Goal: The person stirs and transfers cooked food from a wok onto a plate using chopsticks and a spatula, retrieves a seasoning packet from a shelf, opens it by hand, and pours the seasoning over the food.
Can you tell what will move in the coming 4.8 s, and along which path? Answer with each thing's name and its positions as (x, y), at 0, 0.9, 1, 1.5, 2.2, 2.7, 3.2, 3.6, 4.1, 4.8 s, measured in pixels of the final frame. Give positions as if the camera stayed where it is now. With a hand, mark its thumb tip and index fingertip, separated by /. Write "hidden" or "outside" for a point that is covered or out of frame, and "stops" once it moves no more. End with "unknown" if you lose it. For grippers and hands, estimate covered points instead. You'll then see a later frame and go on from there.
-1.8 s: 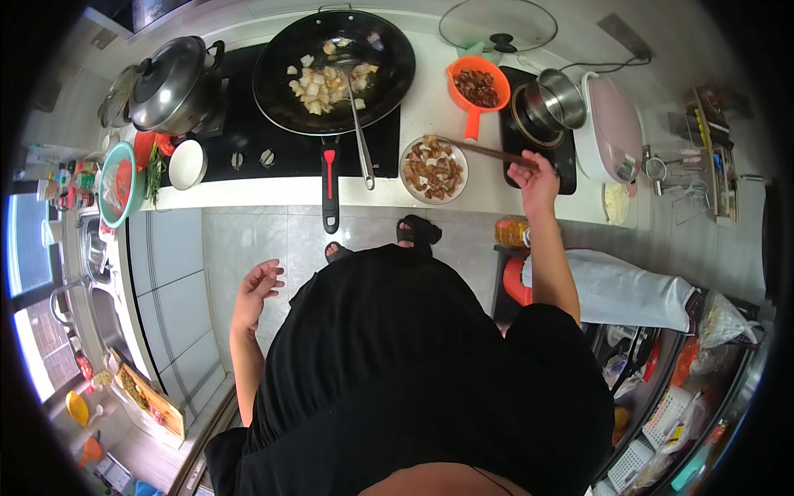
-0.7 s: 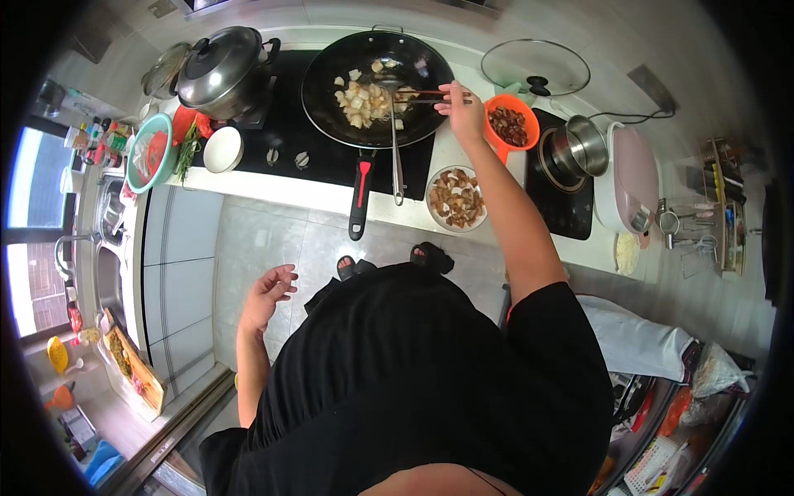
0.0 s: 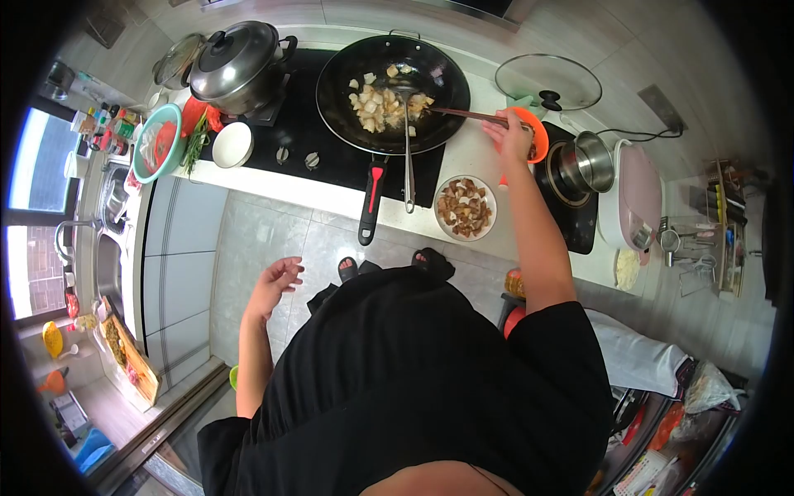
brown wooden chopsticks: (474, 115) (488, 144) (488, 148) (531, 211) (534, 173) (494, 199) hidden hidden hidden hidden
long metal spatula: (408, 149) (408, 149) (408, 149) (408, 149) (408, 149) (409, 142) (459, 155) (407, 133) (420, 87) (422, 116)
browned strip of pork: (424, 109) (430, 117) (430, 117) (483, 178) hidden hidden hidden hidden hidden hidden
left hand: (296, 269)/(300, 261) (314, 156)/(312, 155) (315, 153)/(311, 155) (297, 169)/(294, 162) (300, 283)/(303, 278) (356, 231)/(353, 216) (378, 233)/(375, 217) (379, 235)/(375, 220) (373, 238)/(371, 216) (370, 239)/(370, 220)
right hand: (510, 110)/(498, 114) (526, 148)/(511, 149) (523, 149)/(509, 150) (569, 221)/(553, 220) (576, 176)/(558, 174) (406, 180)/(416, 151) (504, 205)/(495, 175) (436, 176)/(437, 154) (436, 121)/(440, 108) (453, 149)/(446, 140)

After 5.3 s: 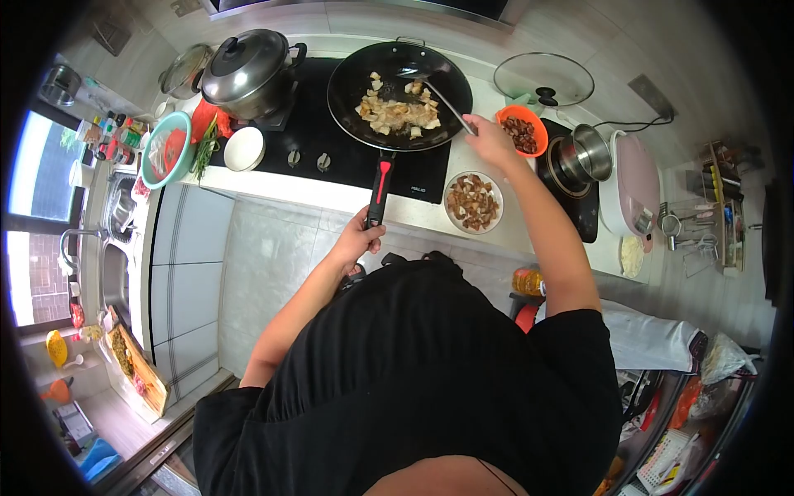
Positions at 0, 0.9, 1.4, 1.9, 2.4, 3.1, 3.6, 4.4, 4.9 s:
brown wooden chopsticks: hidden (465, 102) (449, 110) (475, 107) (469, 127) (442, 109) (438, 107) (386, 102) (394, 101)
long metal spatula: (447, 102) (451, 119) stops
left hand: (385, 229)/(383, 210) (349, 243)/(347, 223) (312, 260)/(314, 247) (310, 257)/(314, 246) (317, 251)/(322, 241) (307, 255)/(312, 245) (311, 250)/(316, 240) (308, 251)/(313, 240) (297, 259)/(302, 249)
right hand: (467, 137)/(467, 118) (484, 84)/(477, 97) (455, 97)/(455, 106) (516, 95)/(502, 103) (505, 114)/(490, 122) (447, 95)/(450, 100) (442, 100)/(446, 105) (395, 91)/(393, 97) (407, 89)/(403, 96)

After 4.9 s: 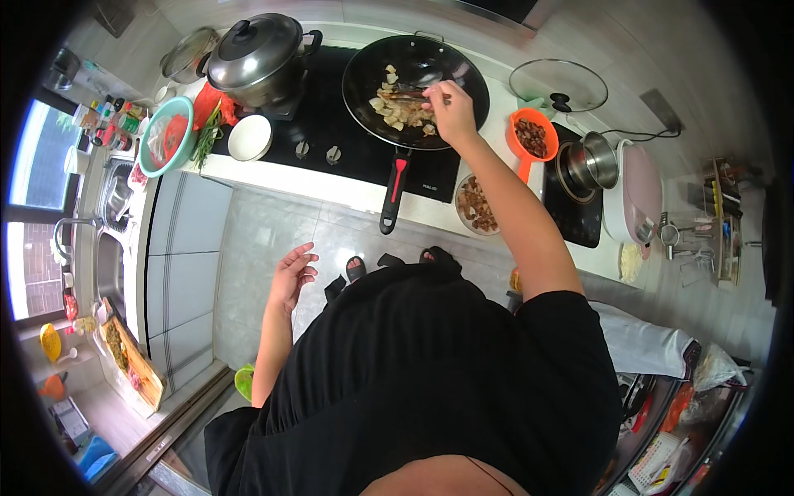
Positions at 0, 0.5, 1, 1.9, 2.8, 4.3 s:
brown wooden chopsticks: (416, 98) (539, 205) (518, 212) (458, 110) (458, 117) (533, 209)
left hand: (307, 256)/(312, 246) (319, 247)/(326, 238) (327, 239)/(334, 230) (304, 264)/(309, 253) (313, 256)/(319, 246) (318, 254)/(323, 245)
right hand: (433, 87)/(427, 95) (566, 203)/(553, 209) (543, 211)/(531, 216) (487, 98)/(473, 103) (482, 106)/(470, 112) (566, 202)/(551, 211)

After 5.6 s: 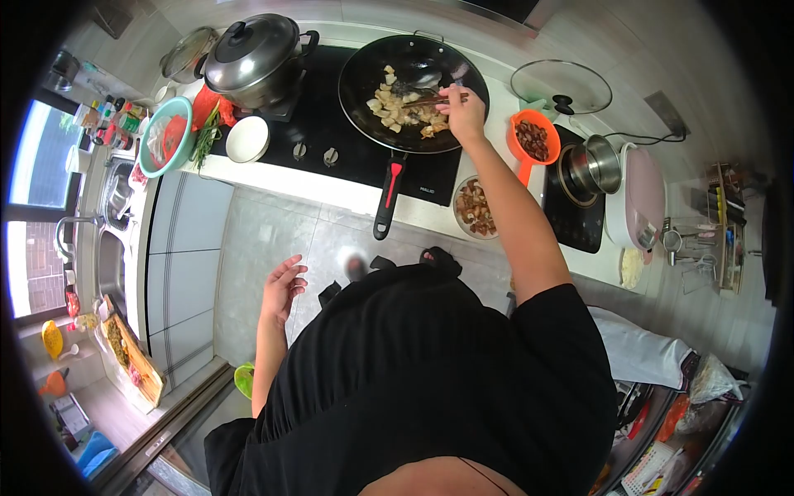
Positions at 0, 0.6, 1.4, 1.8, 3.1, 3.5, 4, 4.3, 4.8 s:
brown wooden chopsticks: (434, 100) (473, 115) (543, 236) (528, 223) (476, 104) (484, 128) (523, 157) (552, 232) (508, 242)
browned chunk of pork: hidden hidden hidden hidden hidden hidden (469, 121) (518, 194) (479, 223)
left hand: (295, 268)/(300, 259) (308, 250)/(315, 240) (321, 245)/(327, 237) (328, 238)/(335, 230) (300, 266)/(306, 256) (309, 254)/(316, 243) (313, 254)/(319, 244) (315, 252)/(321, 243) (323, 245)/(331, 237)
right hand: (452, 84)/(442, 93) (510, 109)/(493, 111) (583, 250)/(570, 247) (555, 230)/(541, 228) (505, 97)/(491, 100) (520, 124)/(507, 126) (570, 182)/(559, 178) (586, 265)/(580, 260) (541, 259)/(532, 254)

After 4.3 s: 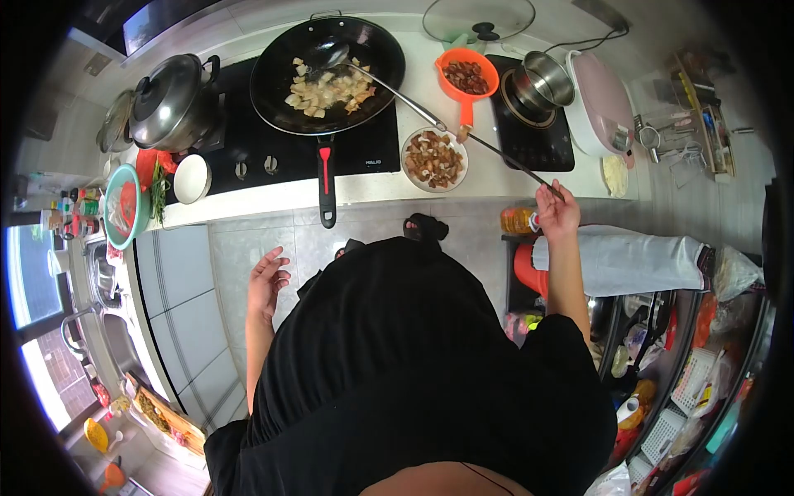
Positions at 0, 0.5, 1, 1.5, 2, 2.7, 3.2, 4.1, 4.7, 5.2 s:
brown wooden chopsticks: (512, 161) (472, 187) (460, 98) (357, 81) (369, 67) (366, 76) (352, 70) (375, 75) (389, 99) (459, 161)
browned chunk of pork: (463, 134) (435, 176) hidden hidden hidden hidden hidden hidden hidden hidden
right hand: (560, 185)/(552, 181) (512, 193)/(501, 191) (511, 103)/(490, 101) (370, 62)/(363, 75) (385, 43)/(376, 56) (373, 62)/(372, 68) (355, 62)/(357, 70) (412, 51)/(398, 60) (417, 87)/(405, 96) (484, 149)/(472, 156)

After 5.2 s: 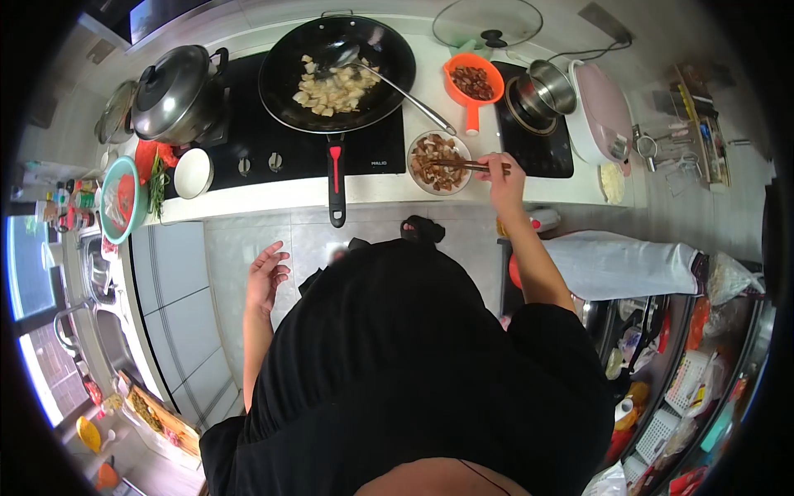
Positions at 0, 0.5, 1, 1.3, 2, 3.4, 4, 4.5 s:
brown wooden chopsticks: (469, 165) (489, 121) (418, 77) (393, 67) (400, 66) (439, 77) (497, 138) (491, 124)
left hand: (278, 256)/(282, 245) (278, 254)/(283, 243) (270, 270)/(273, 259) (273, 267)/(276, 256) (276, 265)/(279, 254) (280, 268)/(283, 256) (286, 259)/(291, 249) (286, 253)/(291, 243)
right hand: (494, 154)/(481, 161) (535, 107)/(515, 113) (442, 56)/(429, 67) (414, 48)/(405, 58) (419, 49)/(409, 57) (473, 65)/(458, 70) (545, 141)/(529, 141) (527, 124)/(510, 126)

